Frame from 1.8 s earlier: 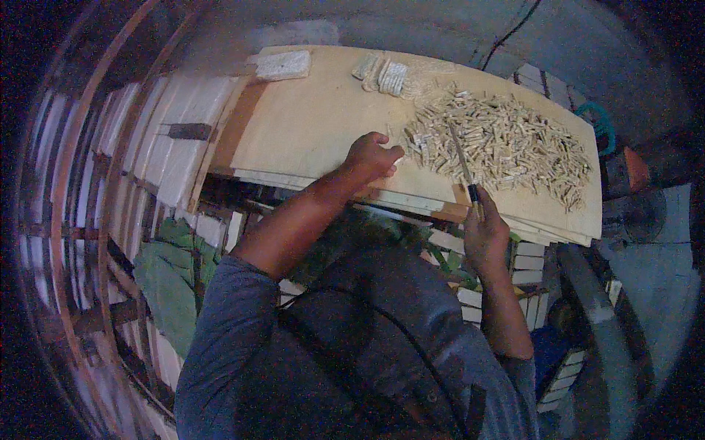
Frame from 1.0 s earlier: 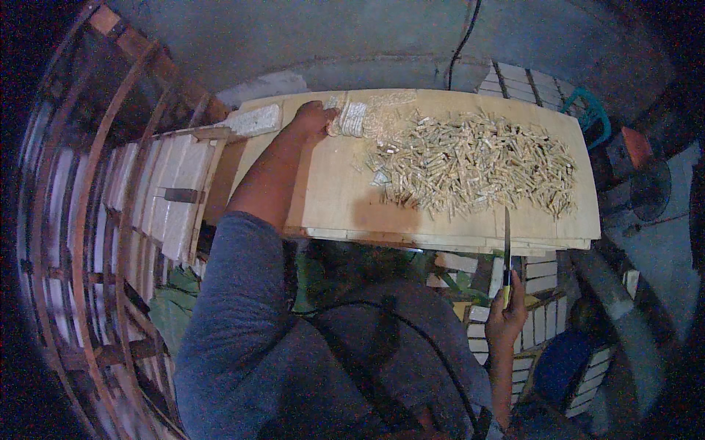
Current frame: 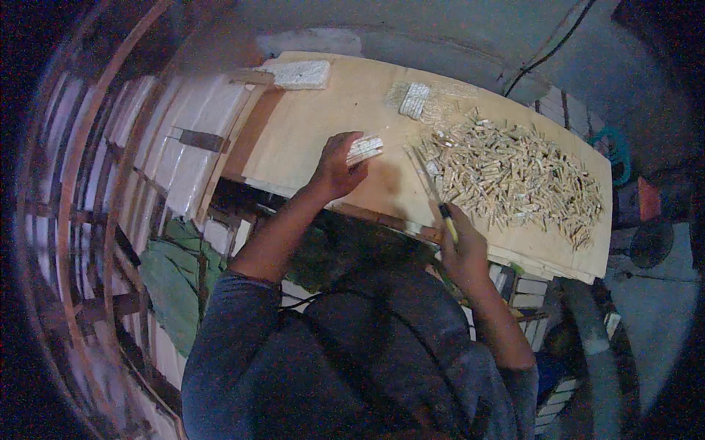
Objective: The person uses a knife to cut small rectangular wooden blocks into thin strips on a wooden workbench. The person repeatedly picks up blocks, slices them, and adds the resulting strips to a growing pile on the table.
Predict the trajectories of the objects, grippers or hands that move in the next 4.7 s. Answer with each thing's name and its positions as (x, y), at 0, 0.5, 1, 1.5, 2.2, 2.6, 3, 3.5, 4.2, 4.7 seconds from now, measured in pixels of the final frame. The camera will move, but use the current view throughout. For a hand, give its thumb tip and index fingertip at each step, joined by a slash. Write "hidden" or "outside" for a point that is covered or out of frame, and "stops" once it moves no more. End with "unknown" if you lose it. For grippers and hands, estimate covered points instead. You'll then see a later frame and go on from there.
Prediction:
knife with yellow and black handle: (437, 198) (419, 186) (405, 194) (413, 200) (403, 203) (412, 203) (403, 204) (409, 206) (407, 204) (405, 197)
small pale sliced block: (365, 148) (366, 166) (367, 174) (369, 179) (366, 178) (377, 177) (374, 178) (378, 184) (381, 183) (388, 186)
left hand: (363, 166)/(360, 135) (367, 179)/(366, 150) (371, 194)/(364, 163) (367, 194)/(371, 161) (358, 198)/(357, 169) (374, 193)/(375, 166) (360, 195)/(359, 168) (374, 201)/(370, 172) (386, 194)/(376, 175) (380, 193)/(382, 181)
right hand: (446, 231)/(448, 204) (425, 216)/(427, 189) (417, 225)/(417, 197) (421, 233)/(421, 205) (412, 233)/(412, 207) (416, 233)/(419, 207) (409, 237)/(410, 210) (416, 238)/(416, 212) (415, 236)/(415, 211) (415, 239)/(415, 205)

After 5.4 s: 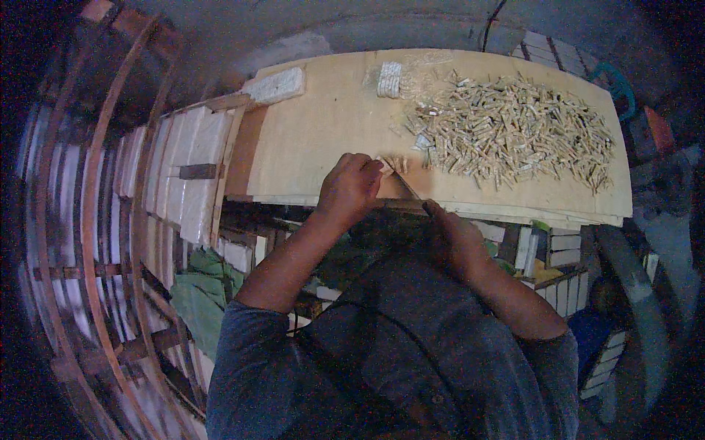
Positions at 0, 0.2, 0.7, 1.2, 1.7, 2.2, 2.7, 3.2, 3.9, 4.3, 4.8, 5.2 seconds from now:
knife with yellow and black handle: (416, 196) (399, 179) (412, 192) (413, 202) (412, 202) (407, 201) (401, 199) (466, 164) (394, 174) (404, 188) (390, 177) (405, 192)
small pale sliced block: (380, 168) (379, 168) (378, 167) (378, 168) (379, 170) (376, 172) (375, 172) (366, 173) (380, 172) (384, 175) (379, 172) (377, 171)
left hand: (380, 178)/(378, 166) (378, 179)/(379, 168) (375, 182)/(375, 168) (375, 178)/(375, 172) (374, 180)/(375, 172) (372, 184)/(373, 174) (370, 182)/(370, 175) (374, 191)/(362, 151) (378, 182)/(381, 171) (379, 184)/(383, 175) (377, 183)/(378, 173) (376, 185)/(375, 176)
right hand: (435, 236)/(429, 203) (419, 220)/(413, 185) (426, 232)/(422, 195) (425, 243)/(425, 205) (422, 241)/(421, 204) (417, 239)/(414, 205) (412, 236)/(409, 201) (473, 199)/(477, 171) (416, 208)/(407, 179) (424, 224)/(415, 194) (409, 219)/(399, 183) (422, 230)/(417, 196)

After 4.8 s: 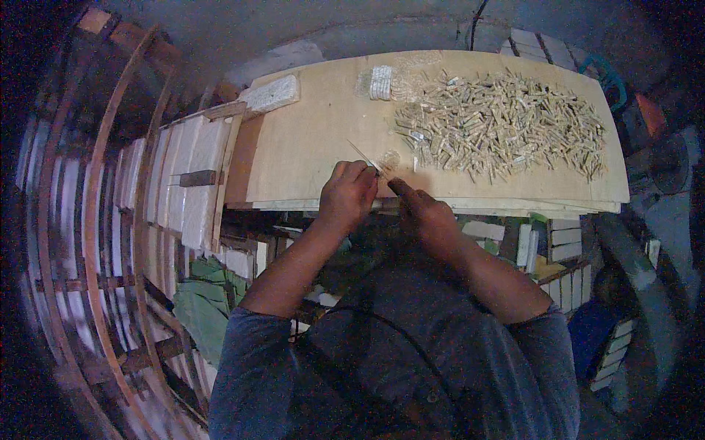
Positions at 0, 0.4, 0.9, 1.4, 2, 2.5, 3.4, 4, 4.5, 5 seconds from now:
knife with yellow and black handle: (386, 177) (402, 190) (411, 199) (407, 206) (415, 186) (386, 176) (383, 179) (405, 195) (395, 196) (406, 199)
left hand: (374, 183)/(374, 173) (372, 186)/(372, 176) (372, 186)/(372, 175) (371, 188)/(371, 178) (379, 189)/(363, 157) (373, 185)/(376, 174) (371, 189)/(371, 175) (372, 189)/(369, 178) (370, 192)/(372, 177) (373, 183)/(368, 171)
right hand: (406, 218)/(395, 183) (421, 227)/(413, 194) (428, 238)/(422, 205) (426, 244)/(420, 216) (430, 217)/(425, 187) (410, 208)/(398, 180) (407, 215)/(395, 184) (424, 231)/(416, 197) (413, 229)/(405, 196) (427, 226)/(416, 199)

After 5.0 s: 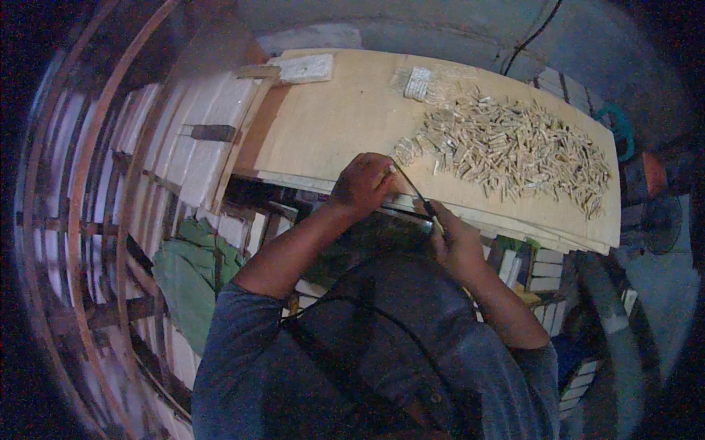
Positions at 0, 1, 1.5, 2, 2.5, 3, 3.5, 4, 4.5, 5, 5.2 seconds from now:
knife with yellow and black handle: (421, 198) (420, 201) (421, 198) (412, 193) (413, 194) (414, 201) (462, 182) (509, 217) (540, 247) (555, 268) (560, 275)
small pale sliced block: (391, 169) (390, 169) (389, 167) (389, 169) (390, 170) (391, 173) (392, 168) (399, 156) (487, 130) hidden hidden
left hand: (388, 177)/(387, 164) (392, 167)/(388, 180) (368, 167)/(365, 177) (389, 173)/(386, 185) (391, 169)/(389, 180) (390, 170)/(390, 181) (369, 178)/(355, 164) (402, 173)/(392, 135) (492, 147)/(488, 119) (528, 144)/(538, 111) (514, 195)/(537, 177)
right hand: (436, 229)/(431, 200) (436, 234)/(431, 202) (437, 233)/(435, 202) (427, 225)/(424, 194) (428, 225)/(424, 198) (429, 229)/(422, 201) (470, 215)/(474, 188) (508, 248)/(515, 225) (533, 278)/(545, 259) (547, 294)/(557, 277) (552, 300)/(563, 283)

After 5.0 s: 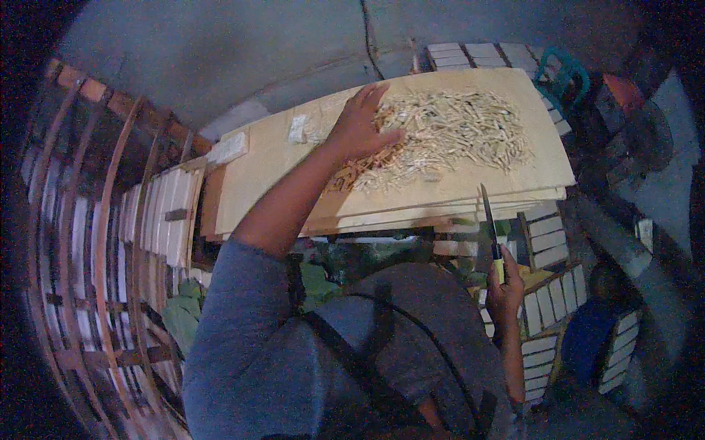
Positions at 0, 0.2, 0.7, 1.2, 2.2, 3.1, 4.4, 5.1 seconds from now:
knife with yellow and black handle: (493, 238) (503, 243) (518, 254) (524, 260) (500, 234) (347, 222) (339, 212) (340, 212)
small pale sliced block: (298, 129) (298, 129) (298, 129) (298, 129) (292, 131) (266, 202) (297, 203) (299, 201)
handful of thin cut strips: (405, 176) (405, 176) (439, 180) (455, 139) hidden hidden hidden hidden
left hand: (396, 133)/(391, 98) (409, 185)/(421, 157) (433, 191)/(432, 175) (452, 143)/(446, 134) (309, 139)/(298, 124) (274, 201)/(280, 206) (306, 216)/(296, 198) (311, 216)/(301, 194)
right hand: (494, 267)/(501, 246) (504, 272)/(511, 250) (517, 284)/(523, 262) (522, 290)/(530, 269) (496, 269)/(508, 250) (368, 236)/(366, 218) (356, 236)/(350, 211) (356, 236)/(349, 214)

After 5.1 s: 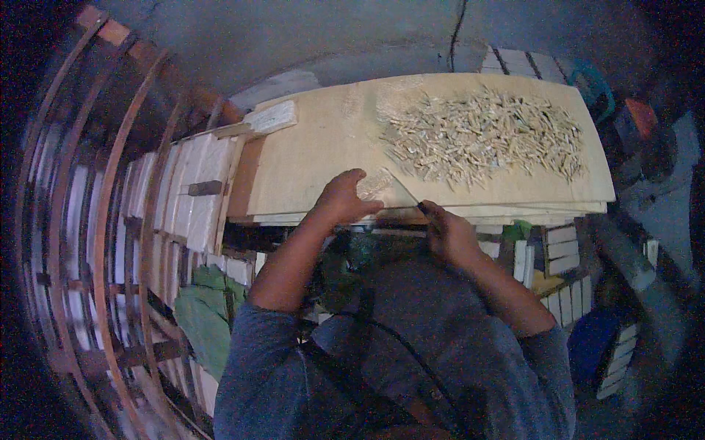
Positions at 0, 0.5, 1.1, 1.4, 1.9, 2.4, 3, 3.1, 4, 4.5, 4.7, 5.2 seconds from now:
knife with yellow and black handle: (416, 201) (418, 203) (419, 194) (404, 190) (403, 192) (393, 181) (390, 182) (406, 201) (396, 190) (400, 195) (402, 201) (394, 194)
left hand: (375, 202)/(363, 176) (385, 195)/(368, 173) (388, 190)/(370, 170) (385, 190)/(383, 173) (383, 190)/(386, 179) (382, 190)/(383, 181) (383, 191)/(383, 181) (383, 191)/(383, 182) (380, 192)/(381, 183) stops
right hand: (431, 228)/(426, 204) (433, 228)/(427, 202) (434, 221)/(430, 194) (422, 223)/(416, 193) (421, 226)/(413, 196) (411, 218)/(404, 186) (408, 221)/(403, 190) (416, 235)/(413, 202) (414, 229)/(408, 195) (420, 233)/(412, 201) (417, 236)/(409, 204) (413, 232)/(405, 201)

